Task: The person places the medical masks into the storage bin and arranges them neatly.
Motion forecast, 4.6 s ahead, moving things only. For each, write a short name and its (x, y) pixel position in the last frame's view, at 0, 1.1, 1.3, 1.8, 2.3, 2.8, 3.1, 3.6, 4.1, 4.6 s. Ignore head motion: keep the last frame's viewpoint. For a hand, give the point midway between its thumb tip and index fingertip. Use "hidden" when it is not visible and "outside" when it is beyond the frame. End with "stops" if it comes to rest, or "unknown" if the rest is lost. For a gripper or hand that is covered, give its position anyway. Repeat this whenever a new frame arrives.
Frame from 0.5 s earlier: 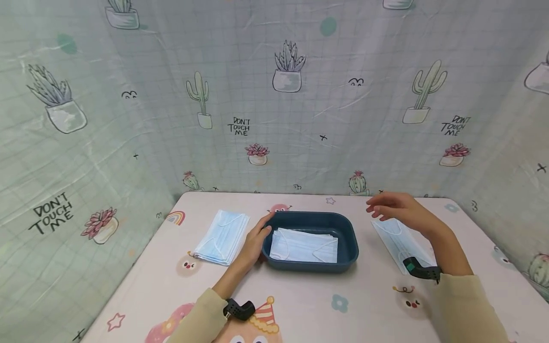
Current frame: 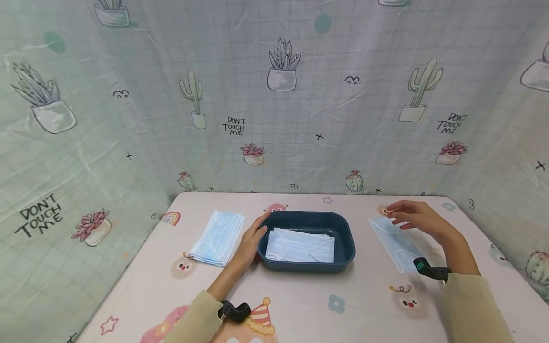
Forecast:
light blue medical mask: (398, 245) (399, 244) (399, 244) (400, 243) (398, 244) (405, 241) (405, 238) (393, 239) (387, 234) (388, 230)
right hand: (387, 212) (403, 231) (403, 232) (402, 232) (403, 233) (404, 229) (399, 225) (395, 225) stops

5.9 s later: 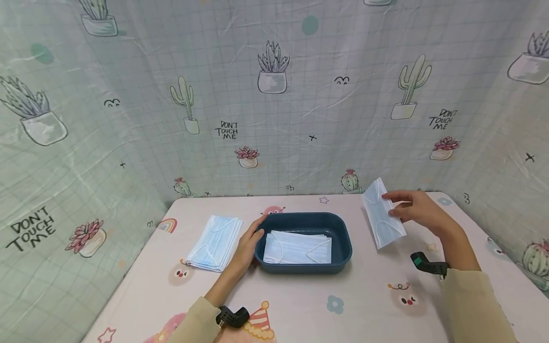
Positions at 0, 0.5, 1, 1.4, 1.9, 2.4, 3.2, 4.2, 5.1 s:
light blue medical mask: (383, 214) (381, 208) (379, 202) (378, 201) (377, 201) (376, 199) (371, 198) (368, 198) (366, 198)
right hand: (384, 204) (384, 200) (383, 197) (382, 196) (383, 195) (382, 193) (378, 192) (375, 192) (373, 192)

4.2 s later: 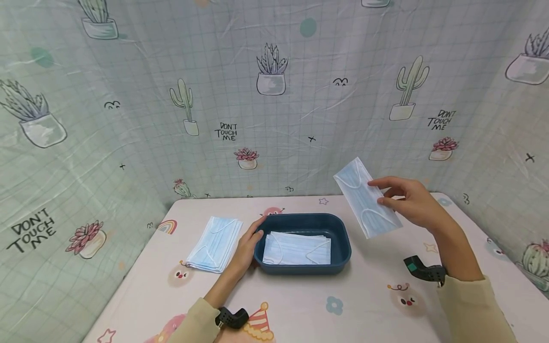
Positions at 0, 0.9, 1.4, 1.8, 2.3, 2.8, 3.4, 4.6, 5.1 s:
light blue medical mask: (367, 198) (364, 199) (362, 200) (360, 201) (355, 203) (350, 205) (340, 212) (301, 239) (295, 248)
right hand: (373, 192) (371, 193) (368, 194) (366, 195) (361, 197) (356, 199) (344, 206) (298, 229) (291, 240)

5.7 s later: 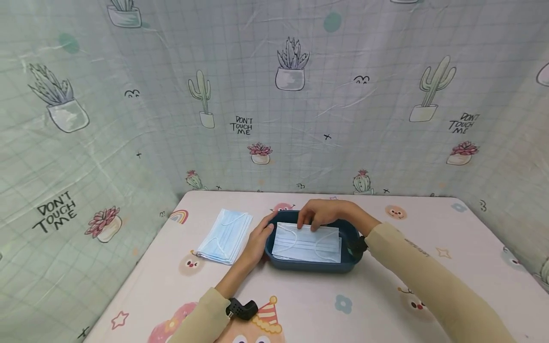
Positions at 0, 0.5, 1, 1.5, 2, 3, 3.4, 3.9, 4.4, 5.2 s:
right hand: (304, 232) (306, 234) (306, 232) (303, 232) (302, 232) (312, 225) (328, 218) (346, 212) (339, 209) (330, 213)

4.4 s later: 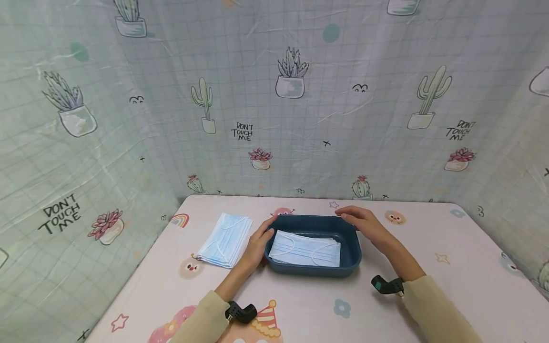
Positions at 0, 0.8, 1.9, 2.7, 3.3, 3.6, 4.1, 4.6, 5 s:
left hand: (273, 223) (273, 223) (273, 223) (273, 223) (274, 223) (274, 222) (257, 209) (227, 203) (209, 210)

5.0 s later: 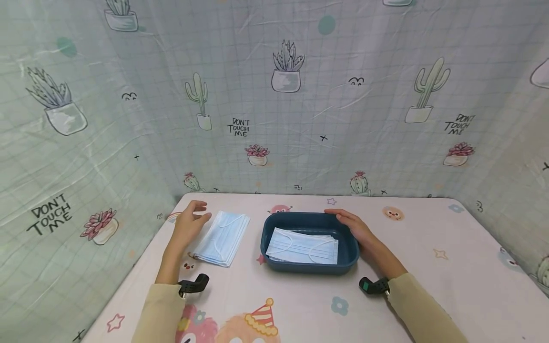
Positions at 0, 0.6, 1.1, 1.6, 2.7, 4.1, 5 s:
light blue medical mask: (221, 237) (221, 237) (220, 236) (220, 235) (219, 218) (242, 215) (260, 218)
left hand: (205, 209) (208, 228) (205, 227) (206, 229) (213, 208) (236, 204) (251, 207)

